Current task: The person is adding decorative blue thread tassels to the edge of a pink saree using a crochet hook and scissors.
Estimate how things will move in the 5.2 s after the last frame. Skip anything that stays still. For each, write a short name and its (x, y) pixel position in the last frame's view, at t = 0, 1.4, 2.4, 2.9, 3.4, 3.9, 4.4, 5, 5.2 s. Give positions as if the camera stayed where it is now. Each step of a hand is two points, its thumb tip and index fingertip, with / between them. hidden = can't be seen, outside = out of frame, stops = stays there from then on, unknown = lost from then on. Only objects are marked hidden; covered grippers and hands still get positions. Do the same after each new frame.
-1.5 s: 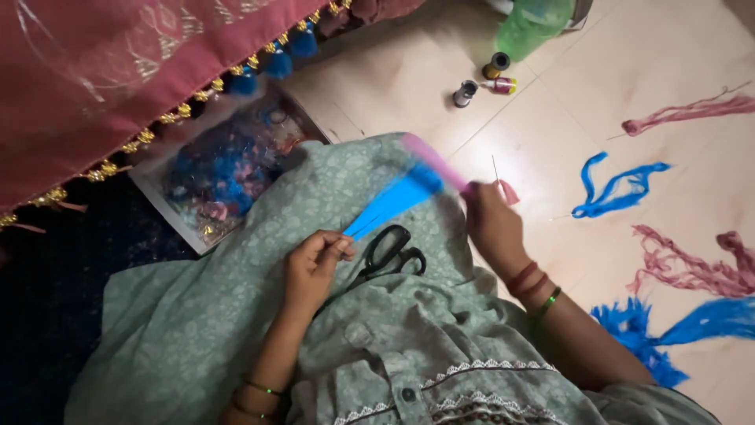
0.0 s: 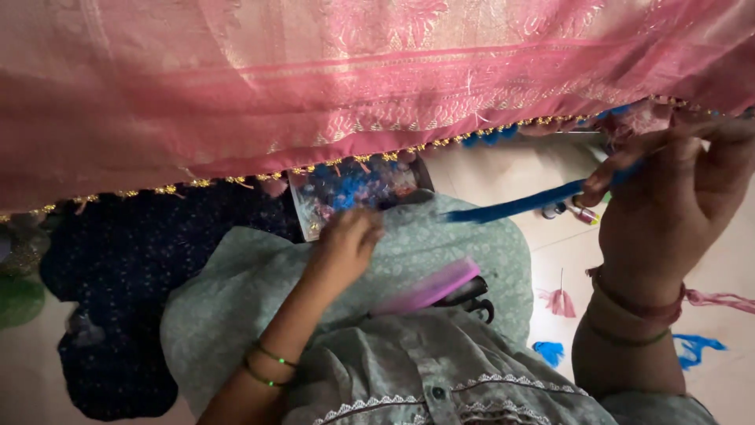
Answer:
blue thread bundle: (531, 202) hidden (442, 156) (530, 138) (531, 184) (472, 243) (417, 239) (419, 227) (402, 219)
left hand: (383, 232)/(377, 219) (410, 195)/(410, 193) (415, 194)/(420, 193) (414, 192)/(414, 190) (410, 184)/(403, 179) (404, 188)/(407, 178) (400, 185)/(399, 176) (403, 190)/(408, 182) (399, 194)/(413, 194)
right hand: (669, 147)/(658, 151) (429, 194)/(426, 183) (517, 108)/(521, 99) outside/(717, 74) outside/(690, 181) (612, 295)/(599, 294) (464, 281)/(452, 295) (459, 266)/(443, 276) (439, 255)/(422, 262)

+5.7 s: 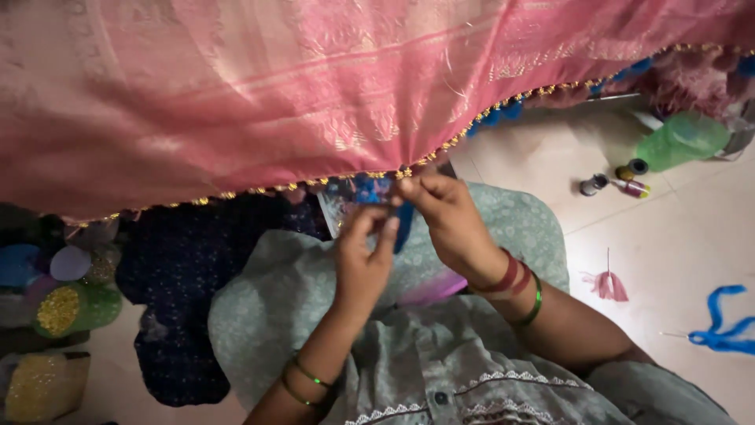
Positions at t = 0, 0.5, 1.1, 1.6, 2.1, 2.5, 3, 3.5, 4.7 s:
blue thread bundle: (403, 222) (413, 225) (416, 228) (417, 232) (425, 218) (396, 231) (394, 217) (407, 218) (395, 194)
left hand: (391, 218)/(388, 207) (391, 176)/(404, 178) (388, 183)/(399, 174) (395, 192)/(408, 181) (392, 194)/(396, 192) (392, 198)/(407, 201) (389, 212)/(401, 210) (406, 192)/(412, 188) (390, 163)/(407, 170)
right hand: (403, 188)/(396, 200) (424, 220)/(409, 225) (423, 241)/(409, 250) (425, 248)/(415, 268) (446, 239)/(441, 258) (396, 249)/(391, 268) (399, 193)/(385, 198) (412, 199)/(394, 203) (447, 287)/(428, 277)

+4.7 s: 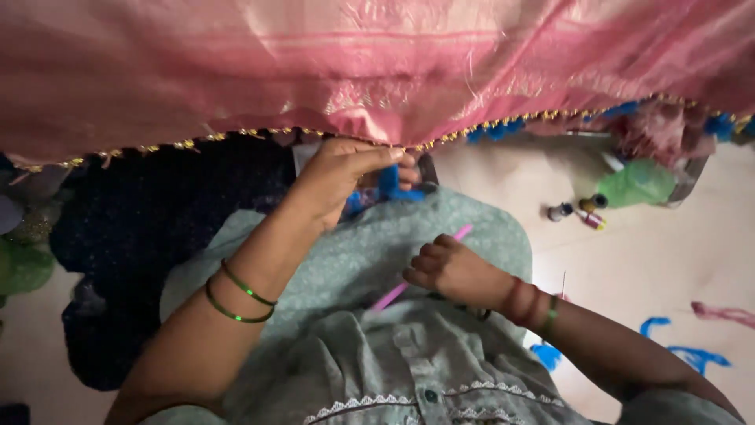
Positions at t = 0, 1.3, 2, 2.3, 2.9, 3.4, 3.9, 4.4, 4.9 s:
blue thread bundle: (393, 184) (392, 188) (394, 196) (393, 191) (404, 211) (416, 201) (423, 196) (419, 196) (416, 196)
pink comb: (419, 270) (466, 186) (396, 284) stops
left hand: (394, 151)/(407, 161) (396, 164)/(402, 173) (398, 186)/(400, 190) (397, 203)/(386, 199) (412, 182)/(413, 180) (419, 180)/(417, 176) (410, 173)/(416, 173) (414, 174)/(417, 173) (417, 177)/(423, 184)
right hand: (427, 285)/(410, 273) (458, 196)/(443, 193) (422, 267)/(406, 243) (402, 167)/(388, 173) (420, 188)/(424, 175) (433, 179)/(411, 181) (441, 191)/(441, 190) (492, 11)/outside (449, 195)/(447, 197)

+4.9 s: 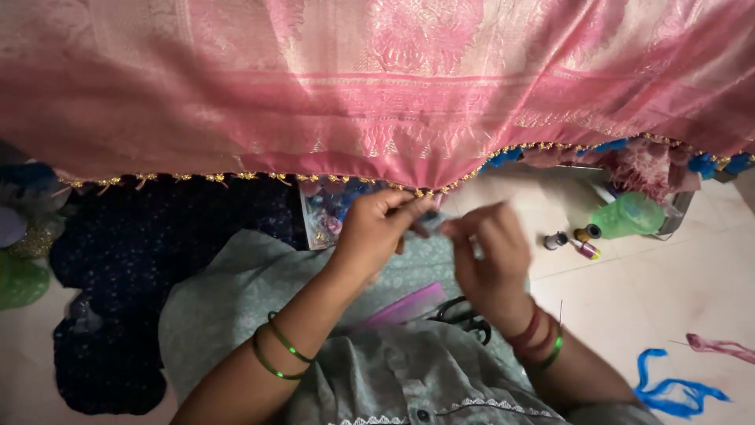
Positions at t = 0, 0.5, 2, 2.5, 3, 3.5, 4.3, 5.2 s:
blue thread bundle: (425, 222) (406, 211) hidden (378, 243) (372, 223) (366, 203) (358, 200) (386, 209)
left hand: (427, 203)/(432, 211) (398, 181)/(412, 187) (408, 195)/(410, 202) (411, 196)/(401, 191) (388, 189)/(388, 176) (393, 190)/(391, 181) (379, 190)/(379, 175) (398, 189)/(398, 180)
right hand: (459, 224)/(457, 225) (729, 270)/(719, 263) (459, 238)/(448, 233) (428, 190)/(396, 182) (375, 174)/(363, 165) (400, 164)/(383, 146) (384, 169)/(366, 163) (438, 199)/(415, 188)

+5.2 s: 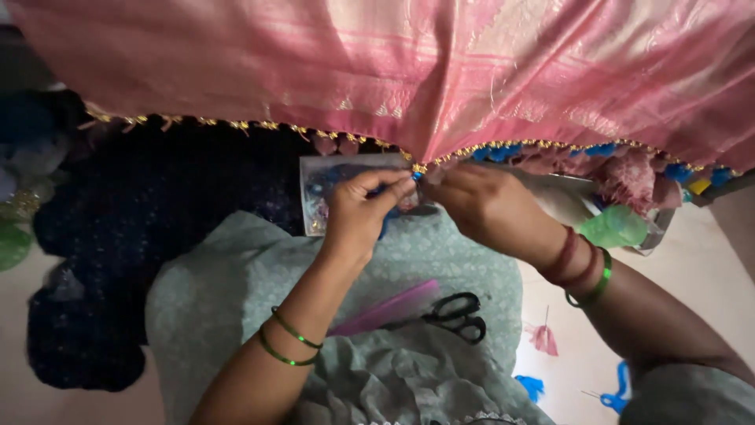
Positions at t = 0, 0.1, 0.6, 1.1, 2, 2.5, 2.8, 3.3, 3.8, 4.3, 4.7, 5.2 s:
blue thread bundle: (395, 207) (397, 192) (408, 188) (419, 184) (418, 181) (408, 194) (402, 201) (417, 192) (398, 209) (414, 205) (419, 186) (411, 207)
left hand: (409, 187)/(409, 178) (413, 189)/(410, 180) (406, 192)/(410, 174) (417, 188)/(411, 181) (416, 183)/(408, 177) (415, 186)/(411, 178) (406, 181)/(403, 178) (412, 186)/(409, 180) (419, 207)/(412, 201) (408, 187)/(428, 162) (409, 198)/(415, 187) (406, 175)/(397, 177)
right hand: (451, 199)/(430, 187) (458, 205)/(433, 190) (412, 163)/(393, 154) (436, 176)/(433, 175) (429, 180)/(430, 177) (444, 188)/(432, 175) (427, 181)/(421, 163) (431, 184)/(428, 169) (433, 172)/(435, 165) (432, 196)/(432, 190) (440, 194)/(435, 185) (454, 198)/(432, 186)

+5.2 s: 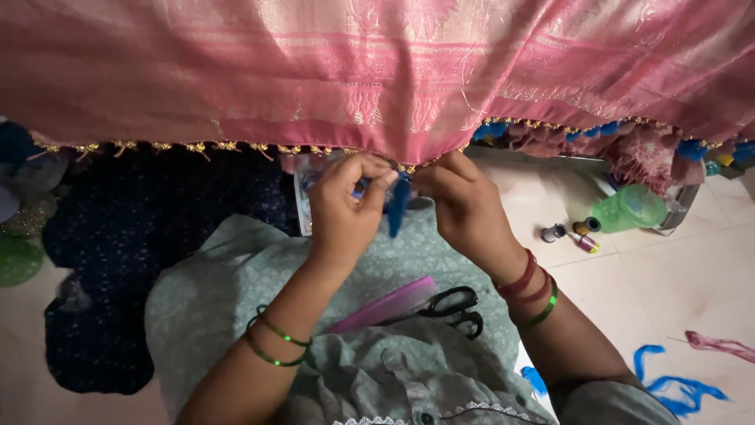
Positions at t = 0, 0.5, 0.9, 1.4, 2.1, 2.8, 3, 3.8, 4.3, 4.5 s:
blue thread bundle: (398, 205) (397, 177) (379, 220) (389, 209) (389, 209) (389, 209) (389, 209) (388, 177) (380, 184) (381, 166)
black-handled scissors: (440, 312) (440, 312) (440, 312) (440, 312) (440, 312) (440, 312) (440, 312) (440, 312) (436, 299) (465, 308)
left hand: (390, 173)/(382, 175) (405, 194)/(403, 185) (387, 183)/(387, 178) (389, 189)/(380, 183) (409, 195)/(404, 188) (402, 191)/(393, 184) (391, 176)/(381, 175) (389, 195)/(390, 192) (382, 179)/(380, 180) (380, 172)/(375, 173)
right hand: (442, 193)/(417, 182) (427, 197)/(418, 183) (405, 183)/(400, 163) (410, 188)/(396, 171) (431, 198)/(437, 180) (421, 190)/(425, 184) (434, 186)/(438, 182) (402, 206)/(405, 201) (464, 324)/(448, 308) (510, 332)/(496, 311)

